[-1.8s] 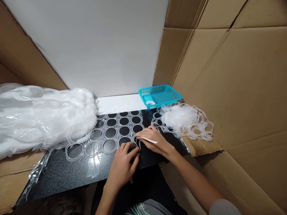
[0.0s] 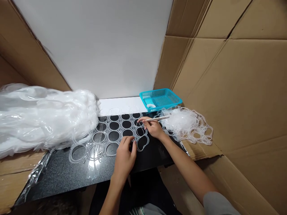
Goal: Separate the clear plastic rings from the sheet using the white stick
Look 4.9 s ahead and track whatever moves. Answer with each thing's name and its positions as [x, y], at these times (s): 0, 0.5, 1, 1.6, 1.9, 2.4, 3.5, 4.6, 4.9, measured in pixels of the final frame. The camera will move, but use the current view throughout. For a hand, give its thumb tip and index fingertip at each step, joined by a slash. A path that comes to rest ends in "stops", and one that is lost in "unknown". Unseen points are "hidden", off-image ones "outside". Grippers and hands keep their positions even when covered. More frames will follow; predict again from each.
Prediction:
white stick: [155, 119] [153, 119] [151, 118] [154, 116] [153, 118] [153, 119] [159, 94] [152, 121] [152, 122]
clear plastic ring: [140, 127] [141, 130] [140, 134] [136, 136] [134, 135] [135, 135] [151, 106] hidden hidden
left hand: [136, 141]/[138, 139] [144, 137]/[144, 139] [148, 142]/[148, 145] [138, 136]/[138, 139] [135, 134]/[134, 138] [138, 138]/[138, 140] [142, 147]/[145, 148] [143, 148]/[145, 142] [144, 148]/[146, 142]
right hand: [143, 120]/[138, 120] [141, 122]/[137, 123] [142, 128]/[140, 131] [142, 125]/[137, 128] [142, 126]/[137, 130] [141, 125]/[137, 127] [154, 101]/[154, 104] [142, 130]/[142, 133] [142, 130]/[142, 134]

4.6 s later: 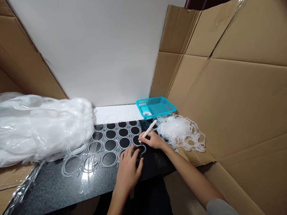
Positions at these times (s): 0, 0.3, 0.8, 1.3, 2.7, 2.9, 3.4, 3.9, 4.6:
white stick: [149, 129] [149, 130] [149, 134] [149, 143] [140, 122] [140, 115] [147, 126] [147, 125] [147, 128]
clear plastic ring: hidden hidden hidden [137, 142] [137, 135] [138, 125] hidden hidden hidden
left hand: [140, 158]/[142, 151] [141, 158]/[143, 151] [143, 158]/[145, 150] [142, 160]/[144, 154] [140, 160]/[142, 158] [140, 161]/[142, 158] [147, 153]/[143, 141] [146, 153]/[142, 142] [146, 151]/[141, 141]
right hand: [139, 139]/[139, 142] [139, 139]/[140, 143] [139, 142]/[138, 145] [139, 138]/[135, 137] [136, 120]/[134, 121] [137, 113]/[135, 114] [137, 131]/[135, 133] [137, 132]/[136, 134] [137, 133]/[135, 136]

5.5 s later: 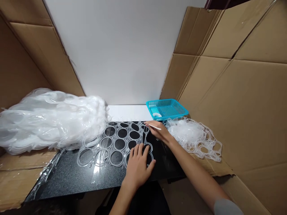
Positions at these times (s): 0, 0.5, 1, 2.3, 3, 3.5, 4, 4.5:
white stick: [154, 127] [152, 119] [158, 125] [153, 115] [159, 128] [159, 127] [160, 127] [157, 134]
clear plastic ring: [145, 134] [145, 140] hidden [148, 127] hidden hidden hidden hidden
left hand: [153, 159]/[149, 146] [151, 163]/[150, 156] [153, 150]/[150, 139] [152, 152]/[150, 142] [153, 146]/[152, 137] [154, 146]/[151, 138] [154, 147]/[151, 137] [155, 146]/[152, 135]
right hand: [146, 125]/[142, 124] [146, 122]/[142, 122] [148, 130]/[146, 132] [148, 115]/[146, 117] [150, 129]/[147, 129] [149, 129]/[147, 130] [150, 130]/[148, 131] [149, 133]/[145, 132]

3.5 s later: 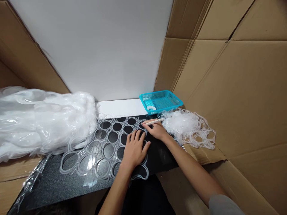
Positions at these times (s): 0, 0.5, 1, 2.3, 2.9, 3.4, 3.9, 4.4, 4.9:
white stick: [153, 122] [154, 121] [152, 129] [151, 134] [152, 110] [140, 119] [143, 118] [139, 124] [148, 109]
clear plastic ring: [142, 124] [142, 124] [143, 125] [143, 125] [144, 118] hidden hidden hidden hidden
left hand: [149, 142]/[146, 133] [149, 143]/[146, 133] [150, 142]/[147, 131] [147, 144]/[146, 134] [146, 144]/[145, 136] [140, 139]/[142, 137] [133, 137]/[135, 133] [136, 137]/[135, 129] [135, 137]/[135, 133]
right hand: [143, 125]/[142, 126] [144, 125]/[142, 127] [143, 128]/[139, 128] [143, 130]/[138, 129] [147, 106]/[143, 103] [132, 121]/[129, 122] [132, 123]/[131, 125] [132, 126]/[128, 128] [139, 110]/[133, 110]

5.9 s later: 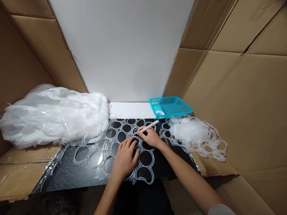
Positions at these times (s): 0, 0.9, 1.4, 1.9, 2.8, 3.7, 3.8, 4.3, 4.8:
white stick: [148, 127] [143, 140] [151, 108] [149, 126] [146, 134] [157, 108] [154, 117] [155, 124] [144, 130]
clear plastic ring sheet: [116, 147] [116, 147] [117, 146] [116, 143] [117, 142] [119, 141] [120, 137] [120, 138] [121, 139]
left hand: [137, 149]/[139, 142] [140, 148]/[140, 139] [141, 147]/[141, 139] [137, 147]/[138, 141] [138, 150]/[138, 140] [139, 145]/[140, 138] [139, 140]/[140, 134] [136, 154]/[137, 146] [138, 155]/[139, 147]
right hand: [137, 132]/[137, 134] [137, 137]/[132, 135] [149, 106]/[145, 106] [138, 130]/[135, 131] [135, 137]/[132, 138] [148, 108]/[144, 109] [143, 116]/[140, 117] [143, 123]/[140, 124] [134, 137]/[132, 138]

